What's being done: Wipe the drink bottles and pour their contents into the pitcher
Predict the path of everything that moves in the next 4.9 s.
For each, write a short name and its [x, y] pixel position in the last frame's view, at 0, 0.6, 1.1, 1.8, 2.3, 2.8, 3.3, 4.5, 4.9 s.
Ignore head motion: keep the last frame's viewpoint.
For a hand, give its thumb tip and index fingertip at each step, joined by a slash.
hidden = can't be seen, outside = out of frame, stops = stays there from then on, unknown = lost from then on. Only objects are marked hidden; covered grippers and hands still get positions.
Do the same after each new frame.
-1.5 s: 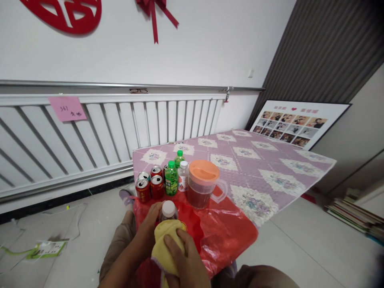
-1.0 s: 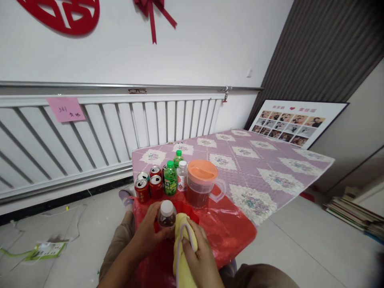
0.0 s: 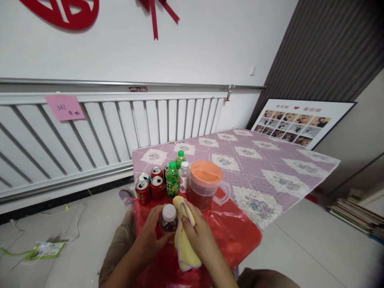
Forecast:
yellow cloth: [185, 237] [179, 220] [177, 212] [183, 238] [169, 244] [187, 246] [186, 253] [183, 248] [183, 258]
left hand: [169, 232]/[168, 208] [169, 231]/[169, 207] [168, 233]/[169, 206] [168, 232]/[169, 207] [168, 225]/[169, 208] [169, 231]/[169, 208] [168, 232]/[169, 208] [172, 231]/[172, 206] [166, 228]/[176, 202]
right hand: [185, 217]/[182, 200] [183, 224]/[173, 203] [186, 212]/[172, 197] [188, 236]/[180, 214] [178, 265]/[163, 241] [190, 233]/[183, 217] [184, 225]/[177, 209] [186, 228]/[184, 209] [185, 231]/[182, 215]

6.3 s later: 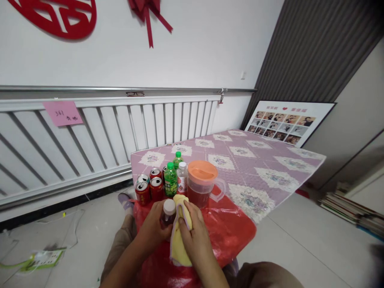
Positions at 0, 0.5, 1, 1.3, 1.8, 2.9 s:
yellow cloth: [180, 234] [181, 248] [179, 232] [180, 246] [179, 235] [216, 223]
right hand: [184, 218]/[184, 201] [184, 225]/[182, 210] [184, 216]/[186, 201] [184, 225]/[183, 210] [181, 220]/[184, 203] [217, 221]/[213, 208]

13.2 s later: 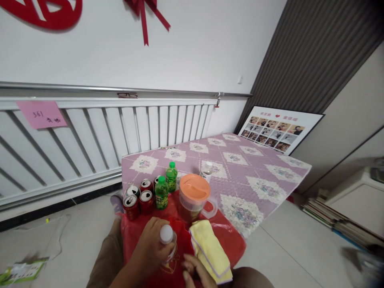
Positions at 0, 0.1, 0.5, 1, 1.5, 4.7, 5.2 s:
left hand: [167, 241]/[171, 228] [168, 244]/[170, 229] [175, 250]/[171, 230] [174, 246]/[171, 237] [174, 248]/[171, 233] unknown

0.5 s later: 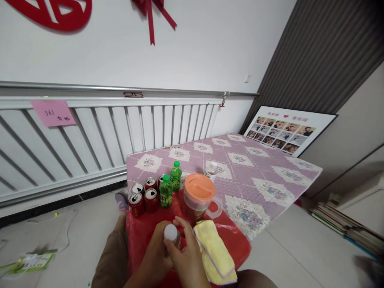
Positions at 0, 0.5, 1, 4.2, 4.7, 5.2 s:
clear bottle with pink and white label: [173, 241] [171, 240] [172, 241] hidden hidden [168, 248]

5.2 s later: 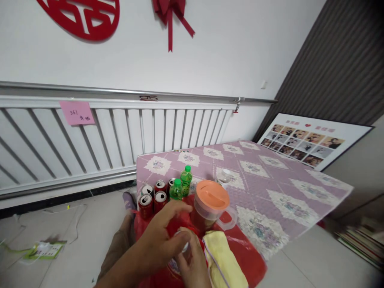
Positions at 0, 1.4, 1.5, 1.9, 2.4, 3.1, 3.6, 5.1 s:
clear bottle with pink and white label: [179, 258] [182, 250] [182, 250] stops
white bottle cap: [184, 246] [180, 241] [180, 241] [180, 241] [180, 241] [180, 241] [180, 241] [196, 240]
left hand: [189, 231]/[193, 210] [186, 257]/[185, 235] [186, 257]/[185, 236] [187, 256]/[185, 237] [186, 254]/[185, 234] [187, 256]/[186, 237] [187, 256]/[186, 239] [183, 267]/[181, 231]
right hand: [178, 245]/[181, 233] [179, 245]/[180, 233] [180, 246]/[180, 233] [179, 249]/[182, 230] [181, 248]/[180, 230] [178, 249]/[184, 228] [178, 249]/[184, 229] [191, 240]/[193, 231]

